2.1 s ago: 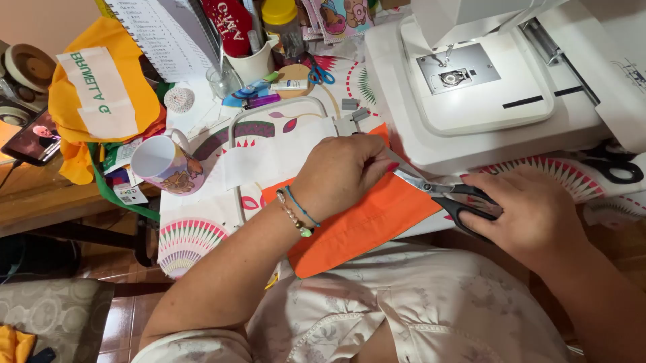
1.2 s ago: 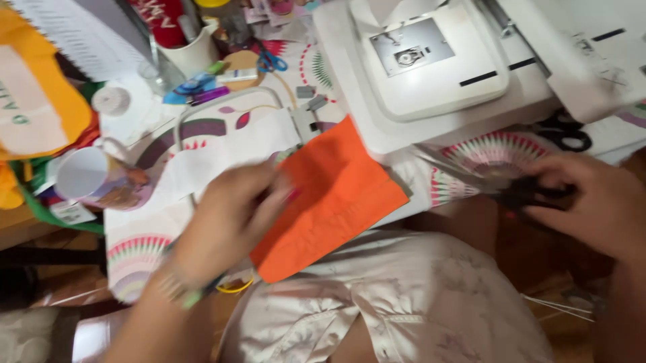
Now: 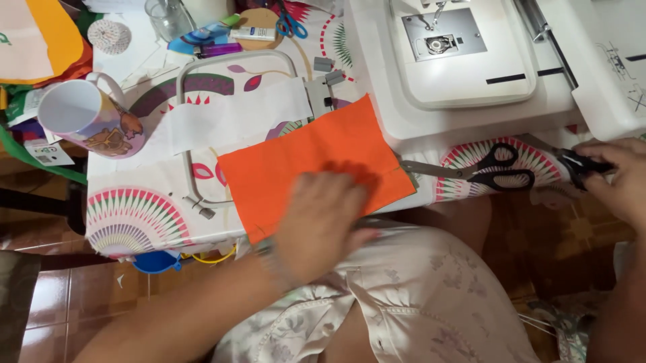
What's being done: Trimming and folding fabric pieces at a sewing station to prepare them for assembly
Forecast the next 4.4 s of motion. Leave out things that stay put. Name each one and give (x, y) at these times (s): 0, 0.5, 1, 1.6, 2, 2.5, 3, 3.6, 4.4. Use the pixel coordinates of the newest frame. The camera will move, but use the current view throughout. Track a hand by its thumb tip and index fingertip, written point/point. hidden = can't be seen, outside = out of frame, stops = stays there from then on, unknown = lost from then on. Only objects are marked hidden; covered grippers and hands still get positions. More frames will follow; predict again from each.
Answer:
smaller black-handled scissors: (570, 161) (576, 167) (563, 241) (451, 241) (425, 225) (416, 218) (413, 219) (423, 224) (416, 221)
orange fabric piece with green band: (308, 171) (296, 175) (299, 183) (312, 187) (315, 185) (313, 185) (318, 183) stops
left hand: (382, 235)/(370, 182) (371, 186)/(385, 180) (374, 198)/(384, 200) (377, 210)/(372, 219) (374, 209)/(379, 214) (372, 210)/(380, 207) (376, 202)/(387, 209) (373, 196)/(386, 204) (374, 198)/(386, 203)
right hand: (592, 173)/(579, 148) (577, 183)/(592, 153) (570, 259)/(568, 224) (466, 268)/(452, 238) (449, 255)/(432, 214) (436, 248)/(426, 208) (432, 246)/(425, 210) (438, 254)/(430, 218) (435, 250)/(424, 214)

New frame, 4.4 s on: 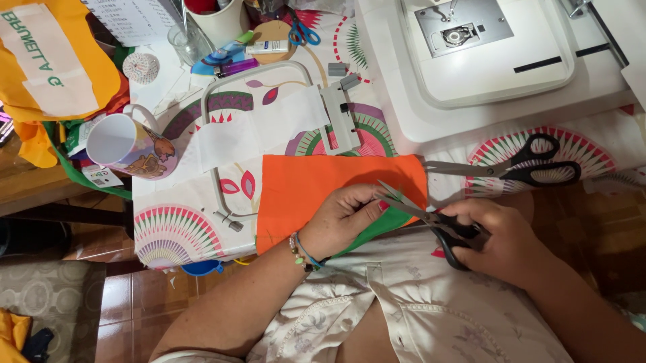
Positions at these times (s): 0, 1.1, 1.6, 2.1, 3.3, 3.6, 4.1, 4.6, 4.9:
smaller black-handled scissors: (436, 221) (626, 181) hidden hidden hidden hidden (619, 198) stops
orange fabric piece with green band: (325, 191) (311, 223) (214, 274) (107, 330) (354, 200) (329, 264) (337, 273) (346, 253) (350, 226)
left hand: (385, 202)/(398, 206) (239, 245)/(237, 233) unknown
right hand: (459, 250)/(445, 213) (633, 196)/outside unknown

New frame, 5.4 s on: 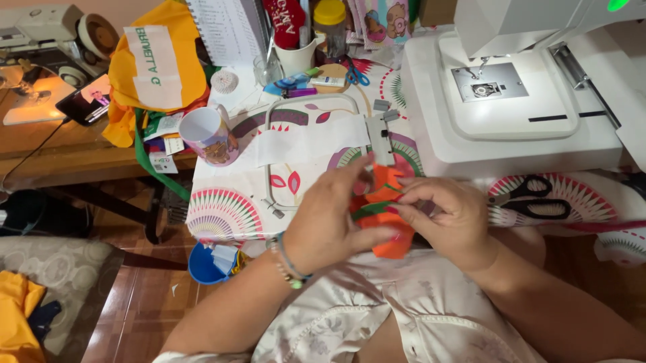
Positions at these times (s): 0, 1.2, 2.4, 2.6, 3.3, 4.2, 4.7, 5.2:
orange fabric piece with green band: (386, 212) (374, 200) (324, 202) (328, 202) (337, 199) (336, 212) (342, 206) (343, 201)
left hand: (394, 231)/(375, 167) (317, 157)/(316, 157) (267, 168)/(272, 187) (266, 169)/(277, 188) (265, 170)/(271, 190) (288, 186)/(287, 189) (282, 179)/(286, 195) (284, 173)/(288, 198)
right hand: (394, 207)/(406, 201) (390, 278)/(390, 239) (392, 243)/(380, 230) (384, 236)/(370, 221) (397, 234)/(396, 210) (361, 216)/(356, 188) (386, 191)/(389, 180) (382, 183)/(383, 175)

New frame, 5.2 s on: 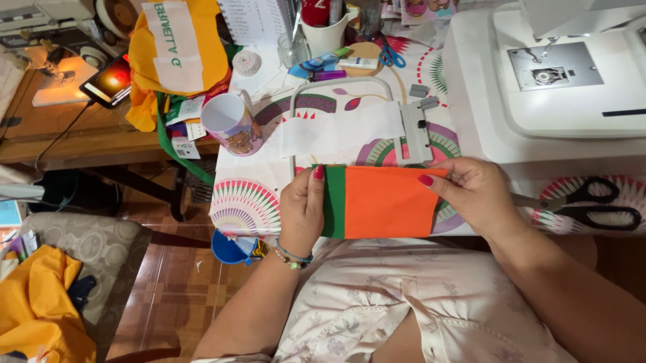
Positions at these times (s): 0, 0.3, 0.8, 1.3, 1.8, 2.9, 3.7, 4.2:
orange fabric piece with green band: (378, 202) (378, 201) (373, 199) (373, 201) (375, 199) (391, 214) (393, 198) (397, 195)
left hand: (316, 170)/(320, 196) (317, 169)/(320, 197) (310, 168)/(316, 192) (310, 168)/(315, 193) (313, 169)/(315, 195) (387, 200)/(347, 132) (359, 161)/(359, 191) (367, 163)/(369, 178)
right hand: (422, 183)/(424, 173) (423, 179)/(425, 171) (412, 188)/(417, 169) (419, 175)/(422, 174) (422, 170)/(423, 171) (407, 169)/(409, 166) (428, 164)/(433, 162) (439, 153)/(441, 157)

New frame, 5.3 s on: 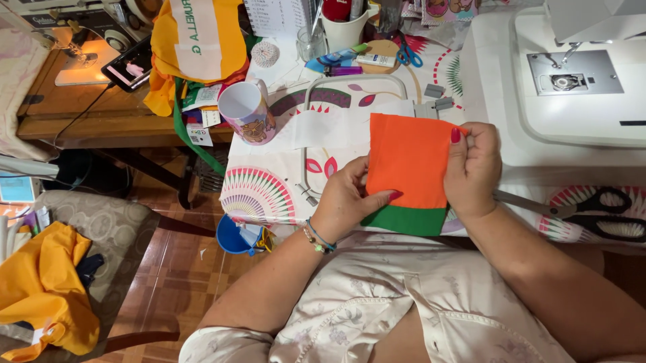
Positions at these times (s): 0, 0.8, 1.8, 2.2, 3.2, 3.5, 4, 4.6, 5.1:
large black-handled scissors: (573, 213) (573, 213) (573, 213) (573, 213) (573, 213) (573, 213) (573, 213) (573, 218) (574, 248)
orange fabric piece with green band: (408, 173) (404, 184) (420, 200) (414, 202) (412, 220) (409, 217) (409, 231) (397, 226) (398, 231)
left hand: (397, 193)/(389, 163) (365, 182)/(371, 191) (375, 195)/(379, 183) (370, 177)/(368, 167) (403, 202)/(402, 190) (396, 198)/(404, 185) (428, 225)/(418, 212) (410, 218)/(405, 209) (411, 220)/(411, 210)
right hand: (461, 131)/(461, 132) (453, 163)/(458, 155) (467, 171)/(465, 172) (466, 175)/(464, 173) (446, 194)/(446, 187) (440, 204)/(439, 196) (436, 218)/(434, 209) (612, 234)/(600, 214) (618, 270)/(594, 238)

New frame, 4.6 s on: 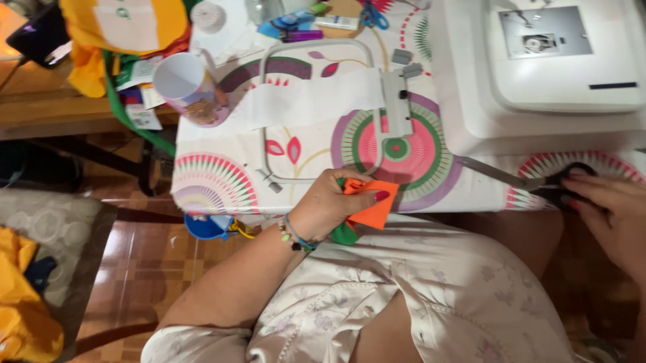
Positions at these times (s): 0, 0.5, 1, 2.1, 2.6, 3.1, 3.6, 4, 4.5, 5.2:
large black-handled scissors: (540, 185) (539, 213) (441, 225) (439, 231) (432, 227) (429, 226) (436, 226) (438, 224) (427, 222) (424, 224)
orange fabric piece with green band: (367, 207) (369, 211) (372, 220) (374, 228) (376, 225) (379, 228) (379, 229) (378, 231) (379, 233) (380, 238)
left hand: (380, 197)/(374, 189) (381, 199)/(381, 188) (383, 216)/(391, 204) (385, 224)/(395, 200) (377, 218)/(376, 198) (382, 219)/(386, 204) (366, 207)/(373, 194) (366, 206)/(373, 198) (368, 208)/(378, 199) (367, 212)/(379, 205)
right hand: (575, 198)/(565, 178) (579, 231)/(558, 202) (468, 241)/(458, 206) (467, 241)/(462, 215) (450, 239)/(454, 213) (444, 242)/(451, 209) (453, 243)/(458, 213) (459, 238)/(462, 213) (448, 237)/(448, 206) (449, 238)/(446, 206)

